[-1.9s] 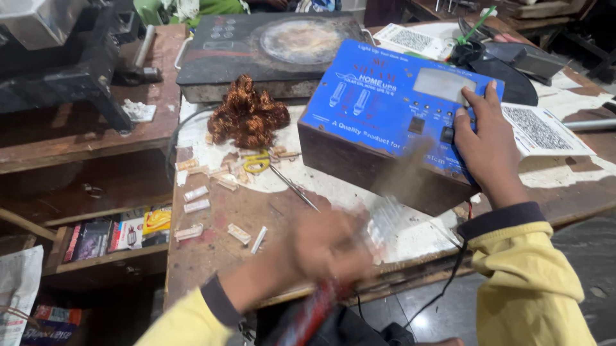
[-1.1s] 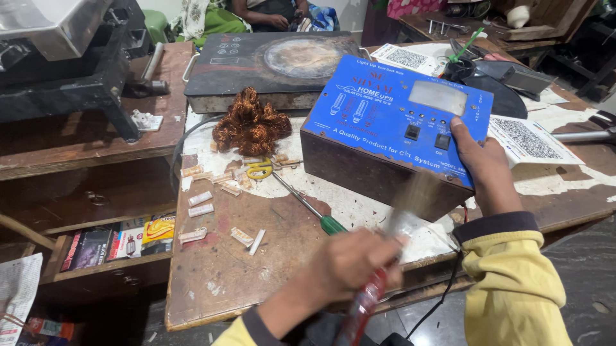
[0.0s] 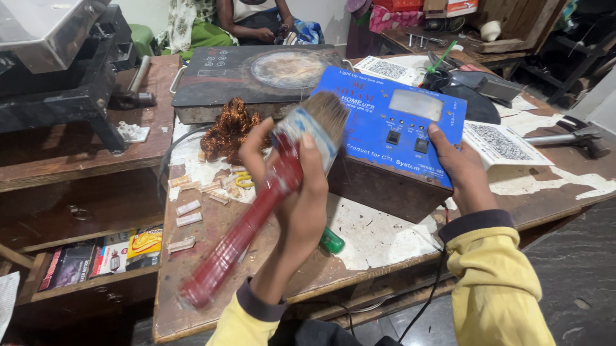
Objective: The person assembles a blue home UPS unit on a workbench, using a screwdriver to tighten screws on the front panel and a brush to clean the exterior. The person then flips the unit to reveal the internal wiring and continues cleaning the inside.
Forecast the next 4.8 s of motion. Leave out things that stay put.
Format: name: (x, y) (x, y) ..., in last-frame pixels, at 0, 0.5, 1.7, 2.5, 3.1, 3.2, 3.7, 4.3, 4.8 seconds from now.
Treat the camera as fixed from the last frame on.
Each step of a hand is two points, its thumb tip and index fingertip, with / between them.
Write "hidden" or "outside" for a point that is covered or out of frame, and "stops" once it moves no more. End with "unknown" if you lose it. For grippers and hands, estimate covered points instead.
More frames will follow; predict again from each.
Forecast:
red-handled paintbrush: (277, 178) (299, 95) (359, 88) (356, 115) (263, 112) (261, 127) (244, 164) (236, 182) (236, 182)
left hand: (311, 150)/(277, 128) (318, 77)/(306, 57) (366, 77)/(354, 41) (375, 114)/(362, 69) (294, 91)/(249, 64) (287, 106)/(243, 77) (232, 160)/(261, 133) (262, 135)/(273, 117) (338, 96)/(307, 91)

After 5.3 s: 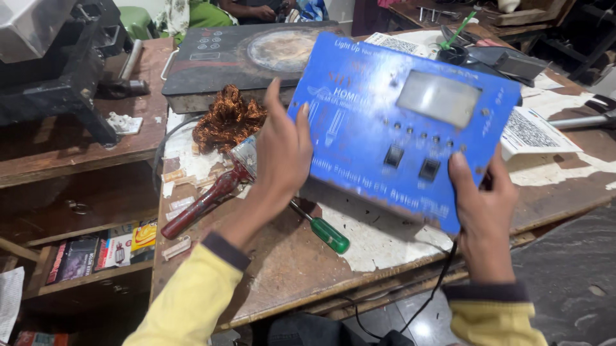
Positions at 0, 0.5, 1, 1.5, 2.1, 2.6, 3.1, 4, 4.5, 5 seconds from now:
blue home UPS unit: (399, 133) (393, 143) (387, 136) (392, 138) (394, 147) (398, 125) (397, 102) stops
left hand: (302, 109)/(274, 83) (293, 154)/(281, 141) (295, 158)/(280, 146) (290, 157)/(274, 136) (285, 152)/(293, 133) (320, 114)/(291, 93) (383, 149)/(377, 113) (391, 155)/(391, 117) (389, 158)/(393, 119) (366, 129)/(327, 91)
right hand: (455, 157)/(465, 138) (435, 184)/(454, 177) (433, 194)/(469, 169) (441, 193)/(473, 167) (472, 172)/(466, 150) (485, 107)/(462, 102) (477, 75)/(452, 88) stops

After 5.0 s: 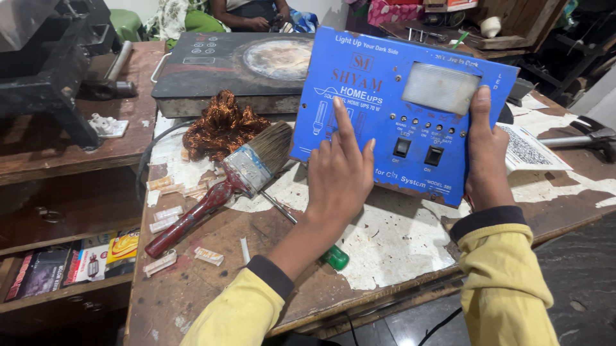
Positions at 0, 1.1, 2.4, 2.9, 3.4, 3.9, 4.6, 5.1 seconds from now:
left hand: (371, 140)/(334, 98) (331, 137)/(354, 78) (337, 137)/(367, 96) (332, 145)/(325, 99) (333, 148)/(334, 99) (340, 139)/(380, 106) (335, 169)/(298, 130) (363, 156)/(358, 133)

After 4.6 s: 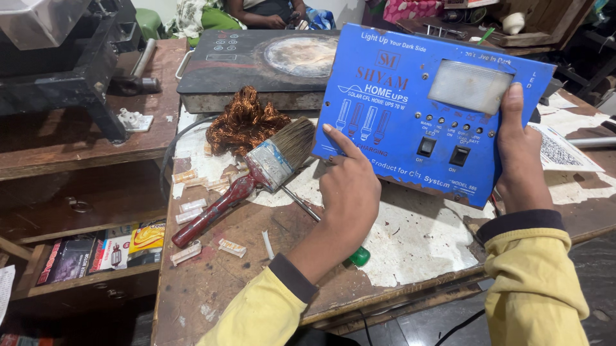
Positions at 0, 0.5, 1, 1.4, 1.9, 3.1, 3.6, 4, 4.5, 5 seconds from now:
blue home UPS unit: (428, 112) (427, 109) (428, 109) (428, 112) (420, 137) (419, 144) (423, 131) (414, 137) (412, 139) (421, 147)
red-handled paintbrush: (246, 183) (246, 183) (246, 183) (246, 183) (243, 181) outside outside outside outside outside
left hand: (358, 165)/(323, 124) (389, 151)/(385, 128) (394, 149)/(384, 133) (382, 132)/(377, 111) (246, 198)/(248, 157) outside outside outside outside outside
right hand: (516, 88)/(485, 101) (516, 81)/(485, 95) (517, 82)/(485, 97) (514, 87)/(484, 102) (507, 140)/(486, 152) (488, 182)/(587, 153) (507, 170)/(540, 142) (483, 95)/(513, 114) (466, 106)/(510, 51) (466, 107)/(480, 80)

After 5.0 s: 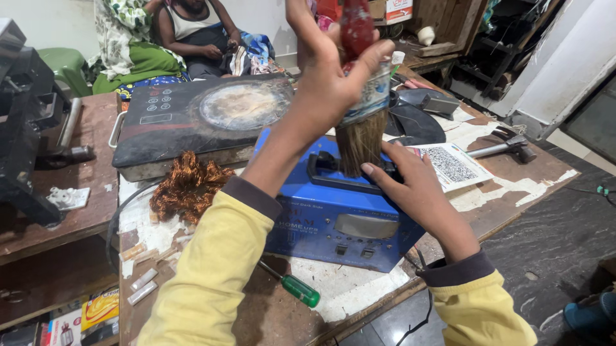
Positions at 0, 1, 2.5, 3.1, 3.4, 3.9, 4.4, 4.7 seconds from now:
red-handled paintbrush: (359, 53) (270, 51) (199, 86) (283, 140) (266, 158) (216, 120) (270, 70) (250, 45)
left hand: (384, 52)/outside (285, 73)/(246, 30) (243, 92)/(174, 49) (346, 123)/(267, 71) (347, 153)/(279, 104) (301, 106)/(249, 96) (304, 82)/(236, 42) (288, 46)/(214, 18)
right hand: (368, 169)/(378, 142) (415, 161)/(419, 152) (385, 126)/(373, 142) (380, 133)/(371, 143) (387, 115)/(369, 141) (379, 142)/(372, 140) (376, 142)/(368, 140) (383, 143)/(377, 133)

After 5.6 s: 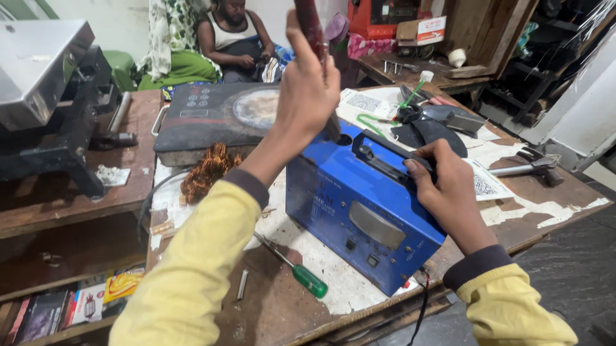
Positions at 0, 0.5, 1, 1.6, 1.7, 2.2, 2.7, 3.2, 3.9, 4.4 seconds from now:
red-handled paintbrush: (316, 43) (309, 55) (333, 62) (372, 66) (381, 59) (398, 77) (363, 86) (337, 75) (305, 69) (187, 124)
left hand: (329, 61)/(289, 18) (322, 64)/(280, 13) (352, 74)/(304, 22) (399, 89)/(359, 49) (402, 89)/(358, 40) (428, 104)/(387, 68) (395, 106)/(352, 60) (363, 94)/(323, 50) (329, 80)/(280, 33) (230, 111)/(173, 120)
right hand: (409, 160)/(422, 153) (447, 147)/(426, 176) (451, 142)/(424, 172) (474, 135)/(436, 135) (476, 135)/(436, 134) (494, 138)/(444, 139) (482, 136)/(435, 146) (471, 137)/(427, 152) (467, 139)/(426, 156) (387, 187)/(384, 154)

